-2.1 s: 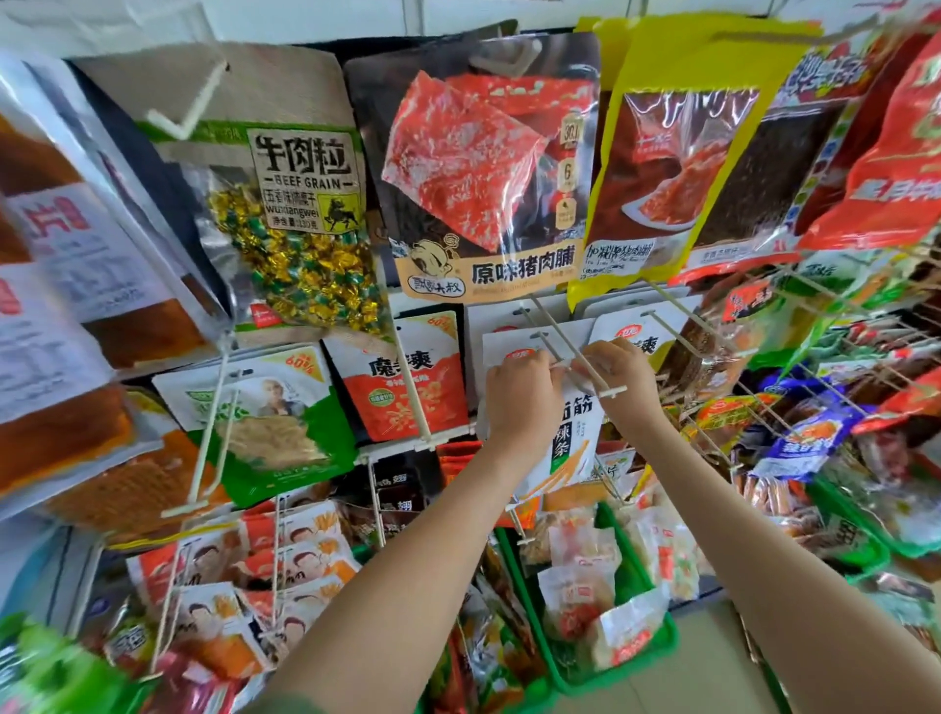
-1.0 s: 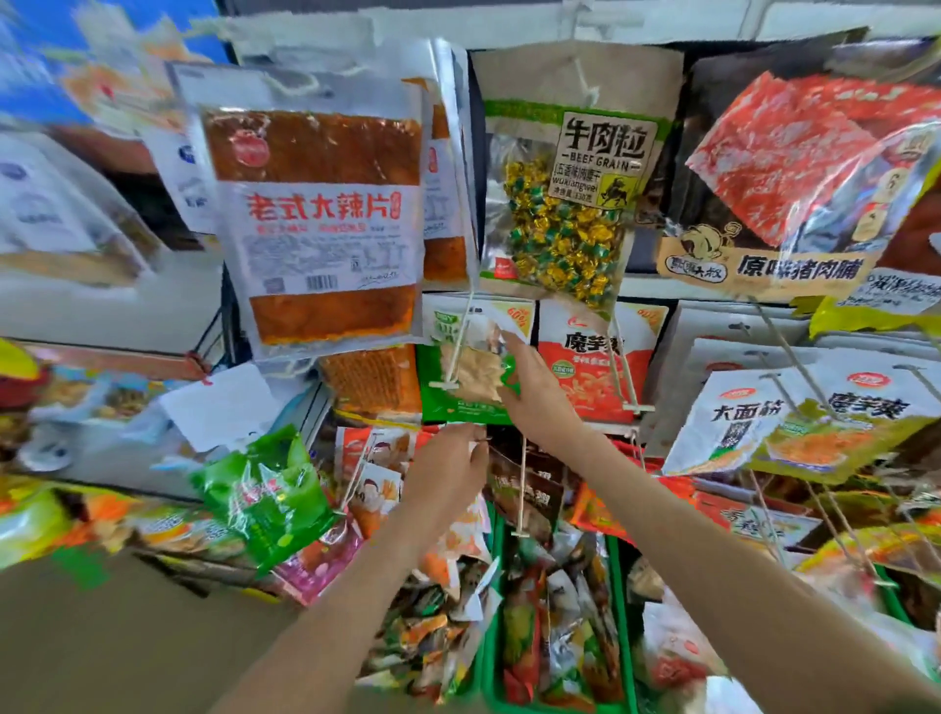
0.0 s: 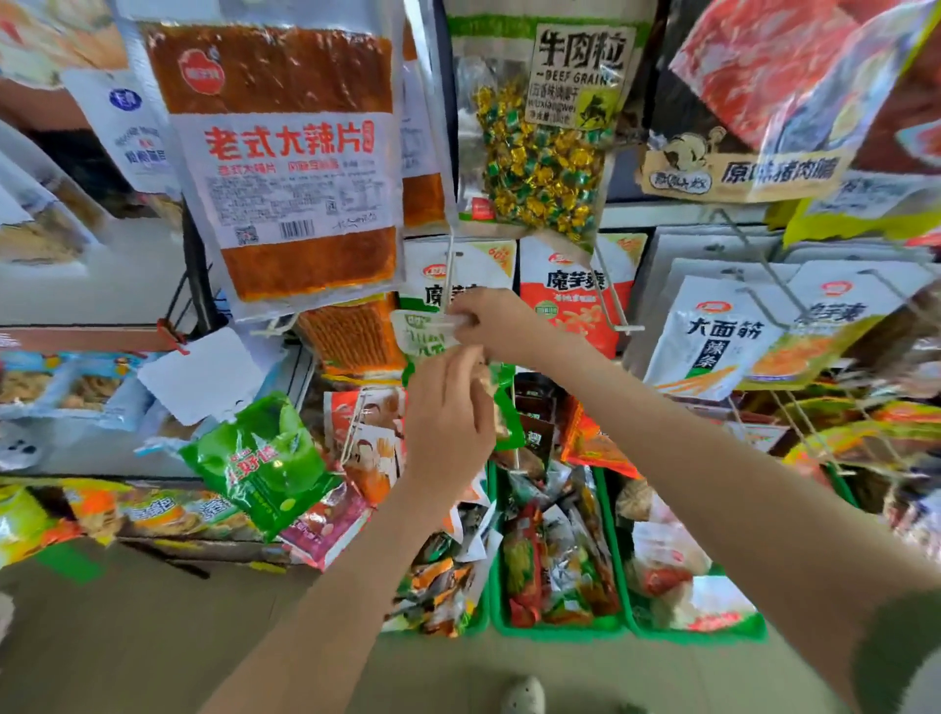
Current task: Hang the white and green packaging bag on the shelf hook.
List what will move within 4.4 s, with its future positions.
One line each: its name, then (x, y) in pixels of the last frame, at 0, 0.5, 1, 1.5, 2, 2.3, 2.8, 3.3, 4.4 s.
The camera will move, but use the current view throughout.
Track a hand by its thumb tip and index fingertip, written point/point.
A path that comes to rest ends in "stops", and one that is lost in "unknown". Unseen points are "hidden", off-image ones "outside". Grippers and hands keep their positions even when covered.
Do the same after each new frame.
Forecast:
white and green snack bag: (459, 375) (637, 457) outside outside outside outside outside outside outside
left hand: (472, 380)/(476, 344) (622, 408)/(603, 382) outside outside outside outside outside outside outside
right hand: (466, 325)/(461, 332) (641, 398)/(658, 404) outside outside outside outside outside outside outside

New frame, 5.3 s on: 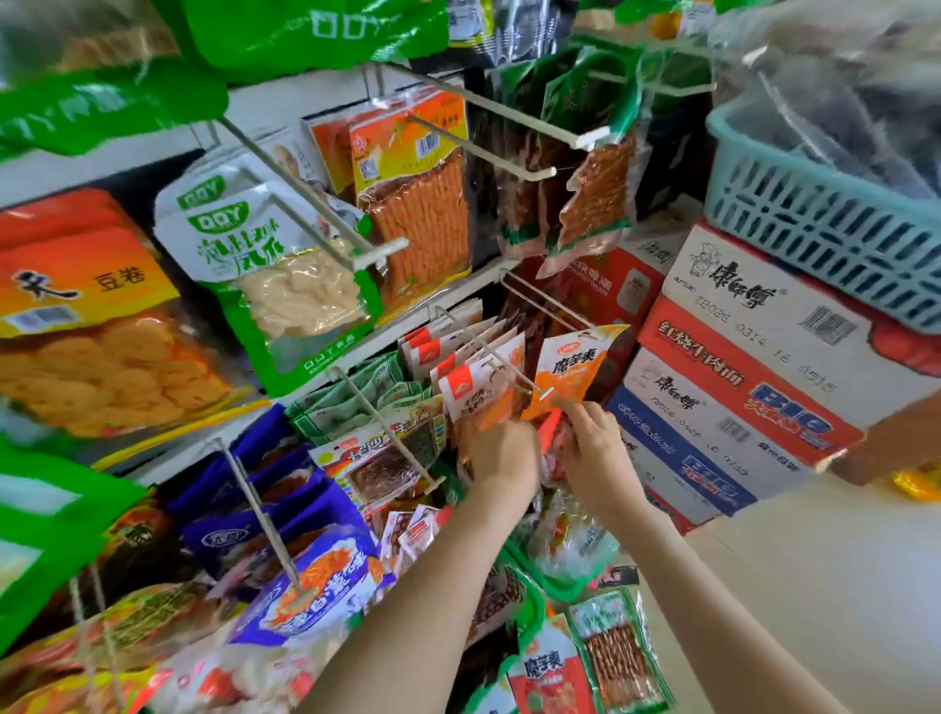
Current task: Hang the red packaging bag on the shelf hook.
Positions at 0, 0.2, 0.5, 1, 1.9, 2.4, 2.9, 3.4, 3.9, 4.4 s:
red beef ball bag: (550, 439) (564, 501) (574, 622) hidden hidden hidden hidden hidden hidden hidden
left hand: (537, 427)/(525, 441) (525, 481)/(533, 485) (520, 622)/(538, 603) unknown
right hand: (575, 436)/(555, 396) (596, 462)/(570, 423) (641, 554)/(621, 536) unknown

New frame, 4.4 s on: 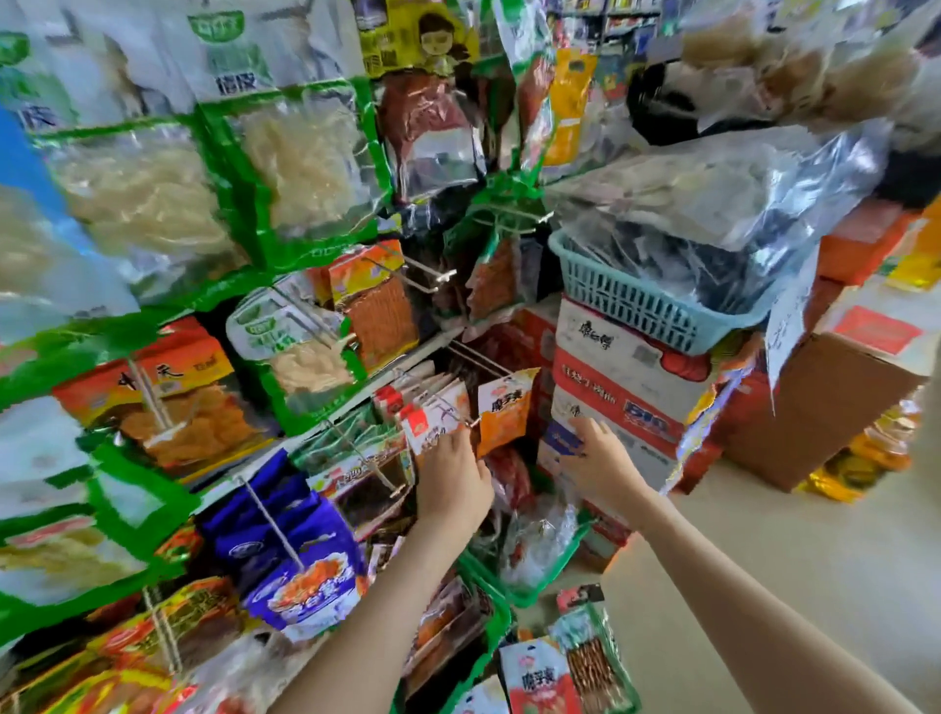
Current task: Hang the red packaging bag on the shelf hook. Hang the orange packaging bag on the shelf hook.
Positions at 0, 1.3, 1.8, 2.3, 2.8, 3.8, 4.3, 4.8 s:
orange konjac snack bag: (504, 409) (514, 410) (532, 415) (500, 591) outside hidden hidden hidden
left hand: (481, 452)/(464, 422) (495, 385)/(498, 378) (513, 399)/(526, 392) (454, 574)/(465, 558) outside unknown
right hand: (563, 453)/(570, 421) (522, 373)/(521, 336) (545, 403)/(536, 393) (525, 533)/(496, 516) outside unknown

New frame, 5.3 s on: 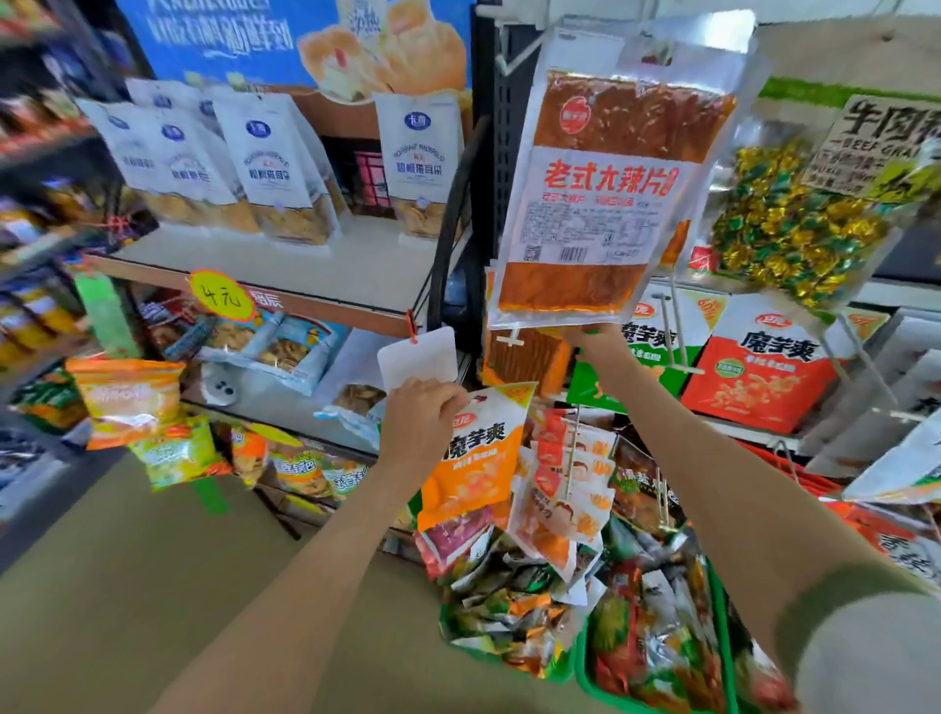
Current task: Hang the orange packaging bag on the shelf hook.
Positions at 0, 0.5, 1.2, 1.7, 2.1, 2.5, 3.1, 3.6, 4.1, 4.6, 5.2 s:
orange konjac snack bag: (473, 459) (492, 446) (495, 450) (505, 401) (517, 402) (501, 396) (527, 367) (515, 346) (515, 346) (515, 346) hidden
clear orange-topped bag of spicy sticks: (526, 358) (536, 372) (585, 451) (675, 481) (587, 447) (568, 440) (576, 435) (577, 441) (712, 573) outside outside
left hand: (460, 395)/(463, 405) (468, 383)/(475, 391) (487, 375)/(492, 383) (503, 338)/(501, 336) (497, 336)/(503, 332) (500, 325)/(503, 326) (501, 301)/(491, 303) (542, 386)/(531, 378) (738, 506)/(723, 505) outside outside
right hand: (556, 329)/(563, 313) (557, 338)/(557, 355) (593, 378)/(601, 394) (673, 405)/(640, 397) (594, 379)/(552, 360) (562, 368)/(524, 340) (576, 362)/(550, 339) (592, 374)/(565, 365) (791, 502)/(783, 510) outside outside

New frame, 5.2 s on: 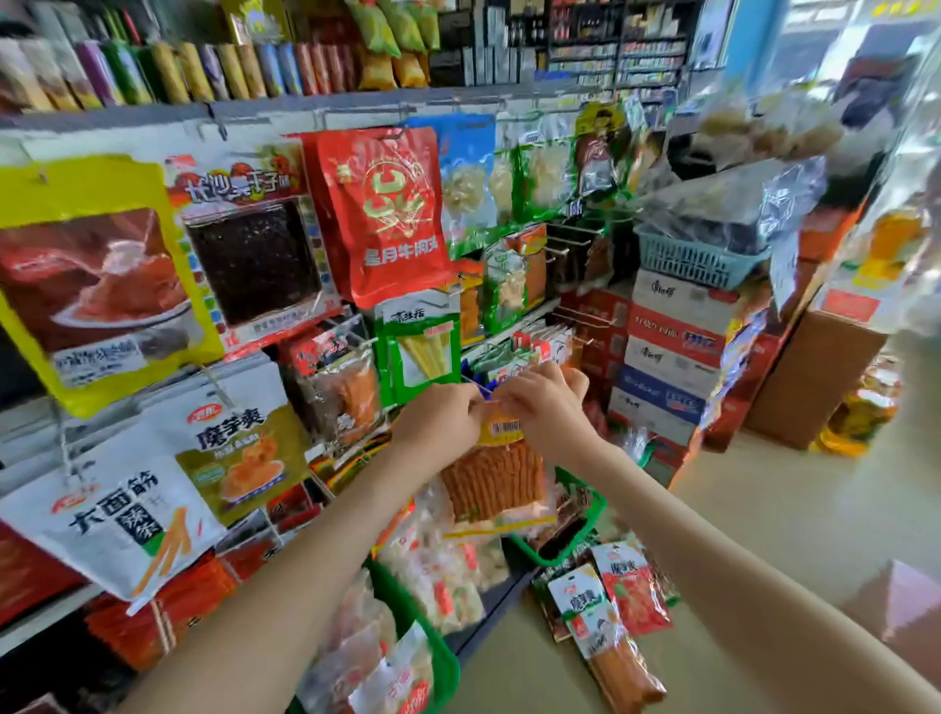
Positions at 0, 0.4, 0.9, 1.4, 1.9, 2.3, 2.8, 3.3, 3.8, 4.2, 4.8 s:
clear orange-topped bag of spicy sticks: (497, 474) (552, 376) (618, 328) (605, 272) (590, 275) (588, 273) (564, 267) (551, 272) stops
left hand: (488, 403)/(485, 414) (560, 300)/(558, 309) (610, 267)/(609, 278) (596, 238)/(597, 242) (579, 236)/(579, 239) (577, 238)/(576, 240) (553, 239)/(549, 244) (542, 267)/(531, 269) (571, 358)/(565, 358) (617, 470)/(606, 467) (595, 638)/(587, 631)
right hand: (509, 390)/(494, 396) (566, 310)/(561, 309) (622, 264)/(620, 267) (605, 237)/(602, 239) (594, 241)/(588, 242) (590, 241)/(587, 238) (565, 232)/(566, 238) (552, 269)/(565, 261) (591, 362)/(590, 363) (663, 487)/(664, 487) (616, 647)/(637, 642)

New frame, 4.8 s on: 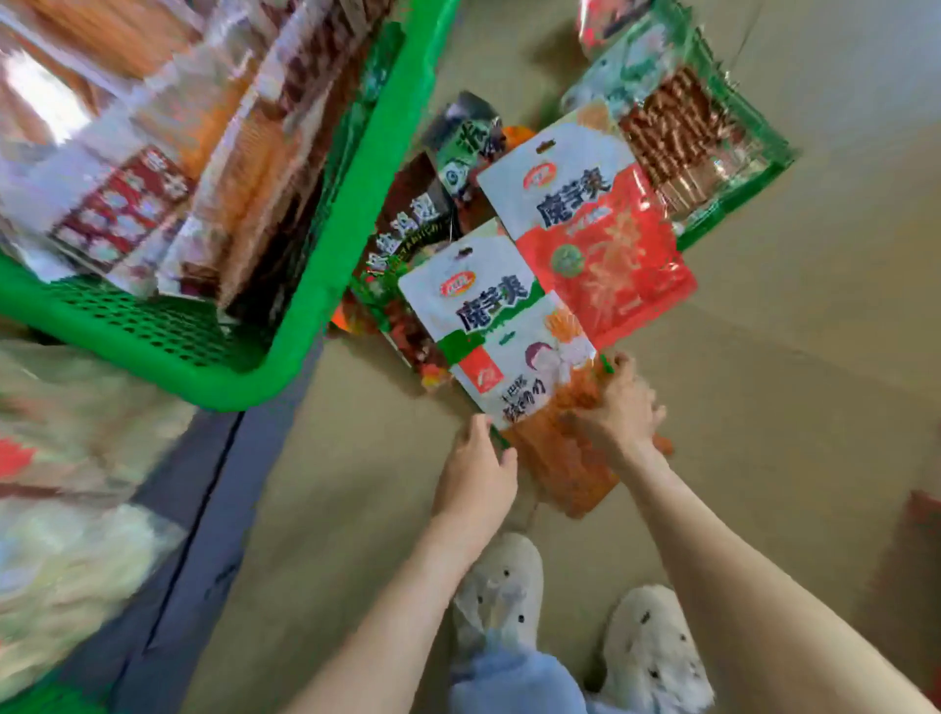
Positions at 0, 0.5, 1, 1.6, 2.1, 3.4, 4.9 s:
white and orange cartoon snack bag: (551, 405) (579, 339) hidden hidden hidden hidden hidden
left hand: (508, 443)/(489, 417) (494, 401)/(307, 333) unknown
right hand: (562, 408)/(607, 370) (621, 465)/(673, 367) unknown

